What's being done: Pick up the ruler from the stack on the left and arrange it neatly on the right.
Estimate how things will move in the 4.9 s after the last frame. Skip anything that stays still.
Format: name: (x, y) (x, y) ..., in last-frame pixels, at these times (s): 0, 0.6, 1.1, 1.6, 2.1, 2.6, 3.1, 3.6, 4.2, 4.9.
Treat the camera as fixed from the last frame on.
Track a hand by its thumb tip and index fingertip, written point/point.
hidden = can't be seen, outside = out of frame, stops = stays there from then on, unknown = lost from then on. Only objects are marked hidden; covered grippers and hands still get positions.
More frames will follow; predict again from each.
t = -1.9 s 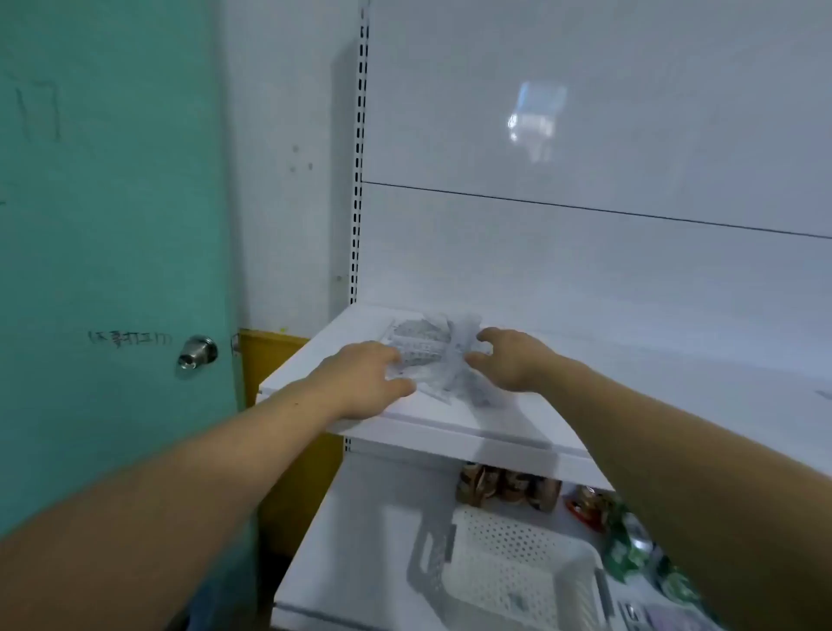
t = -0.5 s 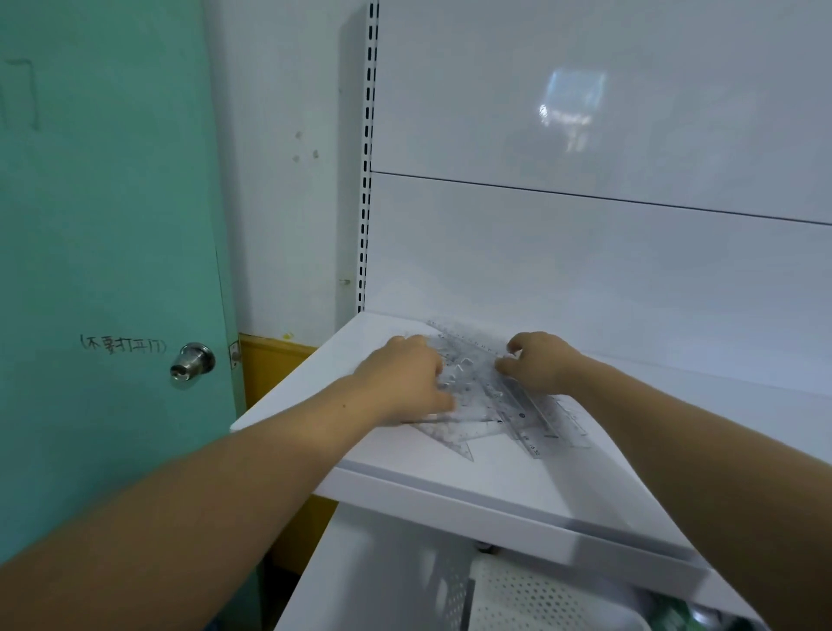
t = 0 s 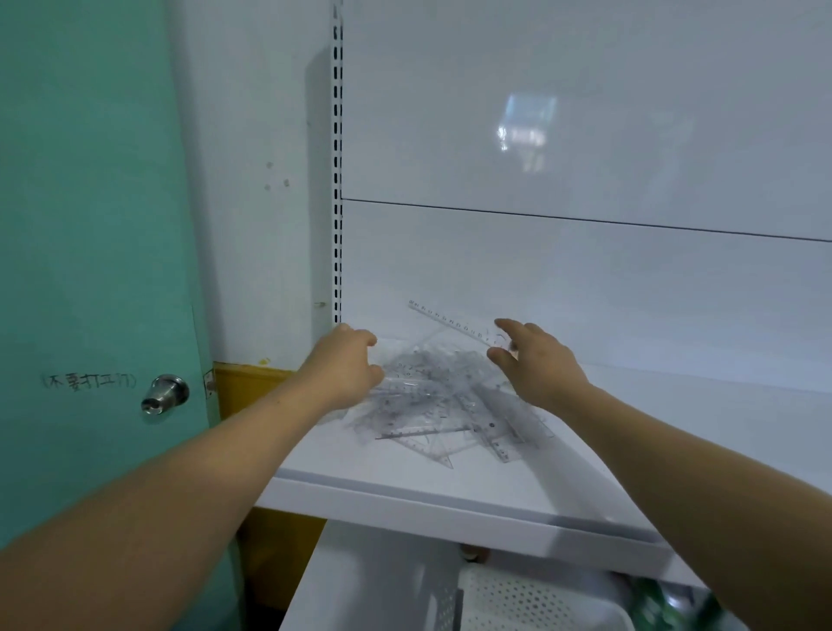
clear straight ruler: (462, 325) (722, 354) outside outside outside outside hidden hidden hidden hidden
clear straight ruler: (410, 346) (616, 370) outside outside outside outside outside hidden hidden hidden
left hand: (378, 366)/(371, 337) (564, 384)/(562, 350) outside outside/(830, 378) outside/(825, 392) outside outside outside/(786, 417) (468, 452)/(422, 419) (408, 375)/(399, 385)
right hand: (491, 343)/(497, 317) (777, 384)/(788, 358) outside outside outside outside outside outside/(829, 366) (515, 404)/(498, 367) (453, 378)/(443, 361)

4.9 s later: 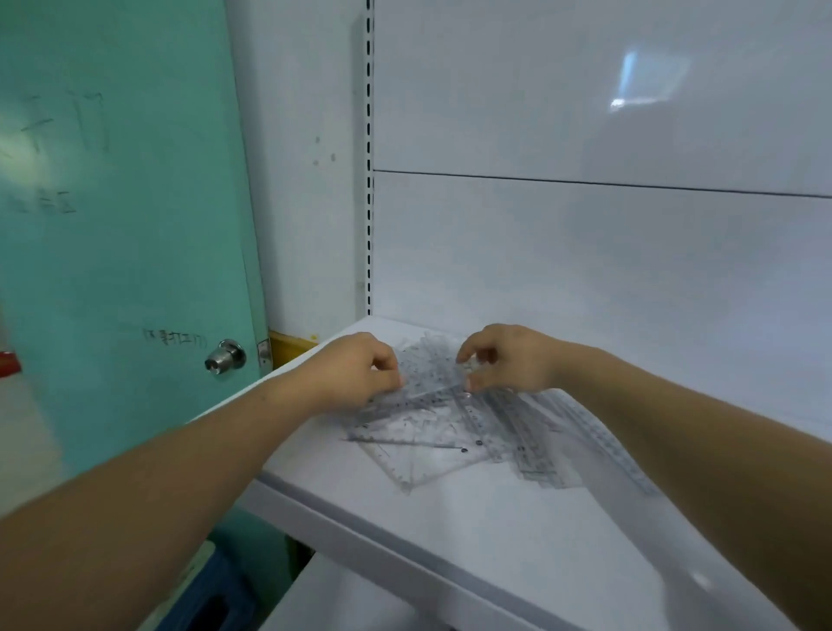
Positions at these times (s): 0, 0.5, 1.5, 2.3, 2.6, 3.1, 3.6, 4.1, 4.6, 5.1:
clear straight ruler: hidden (527, 377) (584, 359) hidden outside outside outside hidden hidden hidden
clear straight ruler: hidden hidden (455, 360) outside outside outside outside outside outside hidden
left hand: (402, 371)/(394, 381) (445, 392)/(479, 361) (422, 361)/(431, 333) outside outside outside outside outside outside outside
right hand: (460, 381)/(457, 359) (568, 399)/(571, 401) (634, 398)/(642, 372) unknown

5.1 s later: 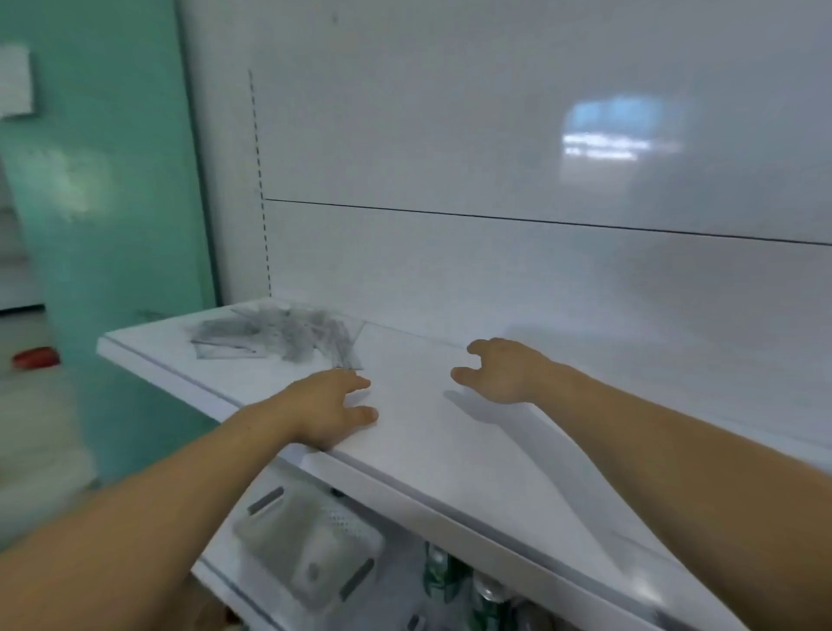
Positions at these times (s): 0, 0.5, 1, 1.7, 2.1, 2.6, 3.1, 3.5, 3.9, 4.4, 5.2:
clear straight ruler: hidden hidden hidden (251, 313) (229, 315) (236, 312) (212, 271) (241, 284) (348, 326) (608, 441) (596, 387)
clear straight ruler: hidden hidden hidden hidden hidden (263, 305) (266, 291) (281, 255) (426, 304) (765, 468) (686, 436)
left hand: (380, 408)/(370, 375) (200, 353)/(201, 333) (245, 317)/(254, 300) (234, 308)/(246, 302) (205, 311)/(218, 304) (212, 302)/(225, 298) (186, 277)/(195, 280) (216, 286)/(228, 272) (322, 320)/(339, 303) (551, 426)/(563, 401) (558, 383)/(559, 370)
right hand: (451, 367)/(468, 343) (270, 336)/(300, 321) (272, 320)/(294, 310) (273, 303)/(286, 290) (241, 306)/(264, 293) (263, 315)/(283, 322) (260, 294)/(280, 285) (281, 267)/(297, 247) (423, 327)/(457, 309) (808, 516)/outside (726, 442)/(721, 430)

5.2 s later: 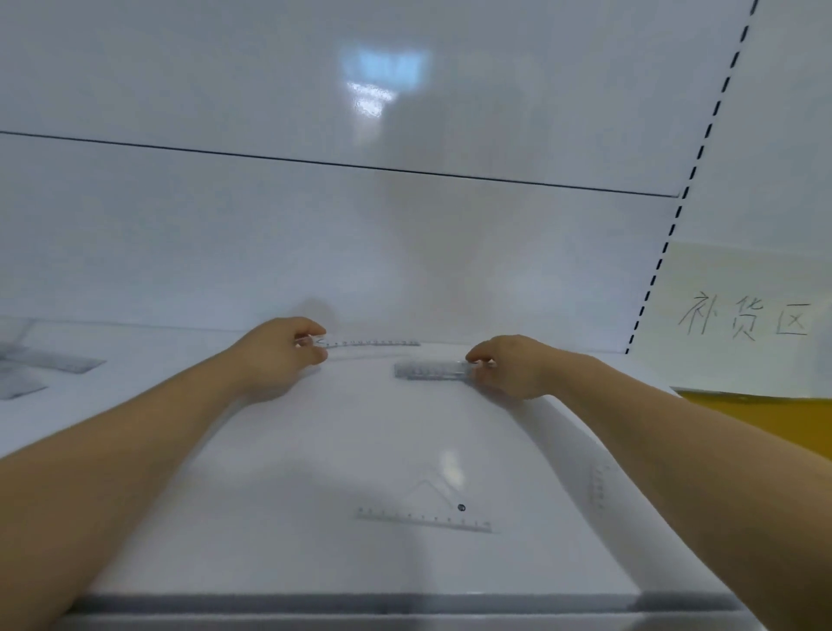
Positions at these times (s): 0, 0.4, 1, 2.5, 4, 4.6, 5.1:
clear straight ruler: (364, 343) (415, 347) (493, 368) hidden hidden hidden hidden
clear straight ruler with bold marks: hidden hidden hidden hidden outside (157, 325) (540, 436)
clear straight ruler: hidden hidden hidden hidden outside (22, 368) (401, 431)
left hand: (323, 350)/(325, 334) (377, 352)/(375, 332) (455, 377)/(454, 350) outside outside outside/(9, 333) (323, 430)/(343, 386)
right hand: (471, 367)/(468, 356) (477, 378)/(479, 345) (574, 396)/(595, 399) outside outside (147, 353)/(199, 323) (563, 480)/(591, 431)

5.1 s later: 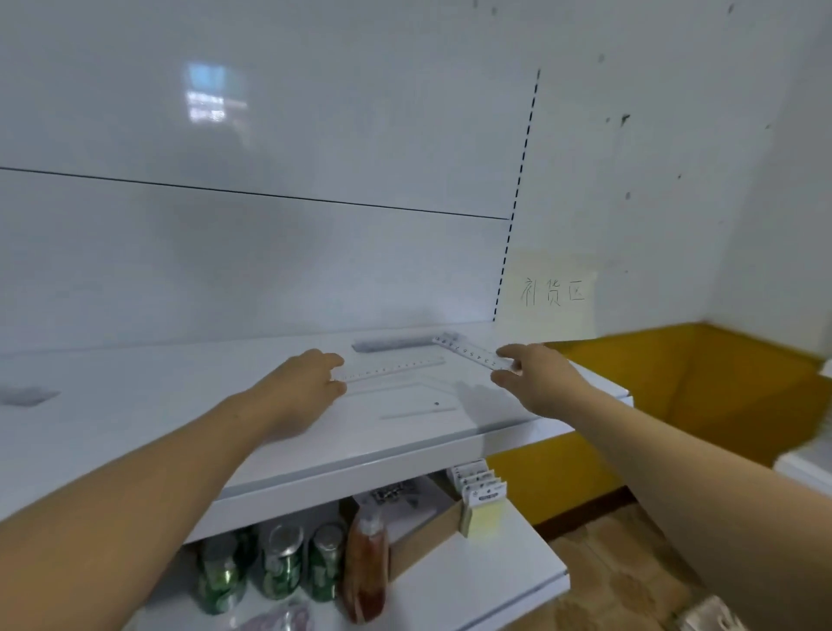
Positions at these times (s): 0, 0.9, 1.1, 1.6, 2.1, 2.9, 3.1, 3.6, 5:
clear straight ruler with bold marks: (473, 353) (388, 338) (391, 339) (429, 335) hidden hidden hidden hidden hidden
clear straight ruler: (393, 370) (364, 357) (363, 349) (406, 335) (420, 338) hidden hidden hidden hidden
left hand: (344, 377)/(343, 353) (327, 361)/(319, 346) (333, 356)/(323, 342) (379, 340)/(364, 328) (397, 344)/(387, 329) (174, 429)/(130, 400) outside outside outside
right hand: (490, 367)/(496, 346) (409, 336)/(405, 329) (409, 342)/(406, 336) (451, 344)/(450, 318) (480, 344)/(480, 338) (254, 345)/(247, 324) (56, 398)/(66, 363) outside outside

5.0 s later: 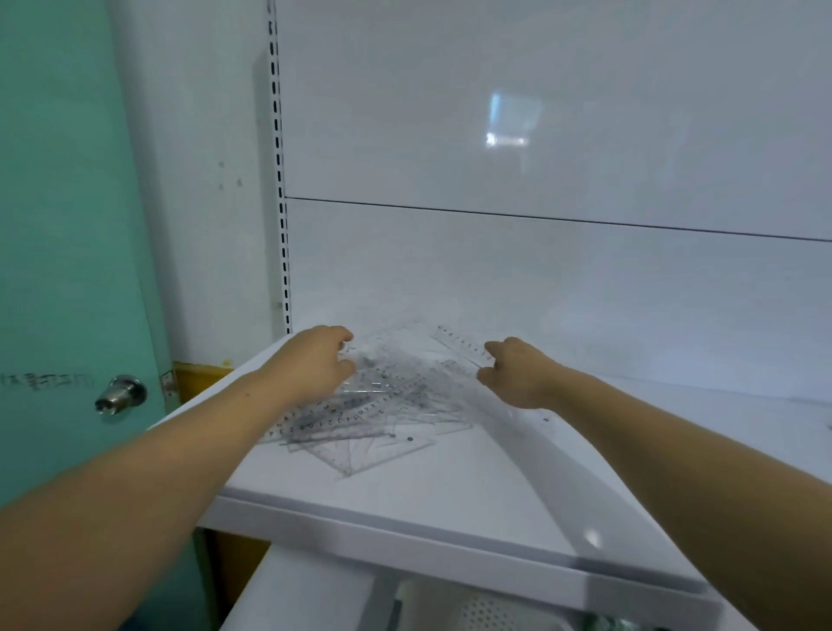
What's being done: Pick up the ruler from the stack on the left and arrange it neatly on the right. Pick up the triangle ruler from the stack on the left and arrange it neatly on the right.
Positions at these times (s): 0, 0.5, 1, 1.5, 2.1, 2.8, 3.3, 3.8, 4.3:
clear straight ruler with bold marks: (465, 347) (622, 367) outside outside outside outside hidden hidden hidden
clear straight ruler: (383, 333) (532, 365) outside outside outside outside outside hidden hidden
left hand: (355, 360)/(352, 328) (499, 385)/(495, 357) outside/(825, 430) (801, 416)/(773, 388) (823, 413)/(792, 391) outside outside (818, 472)/(758, 426) (485, 495)/(439, 457)
right hand: (481, 364)/(493, 369) (637, 392)/(648, 354) outside outside outside outside outside outside (572, 447)/(547, 402)

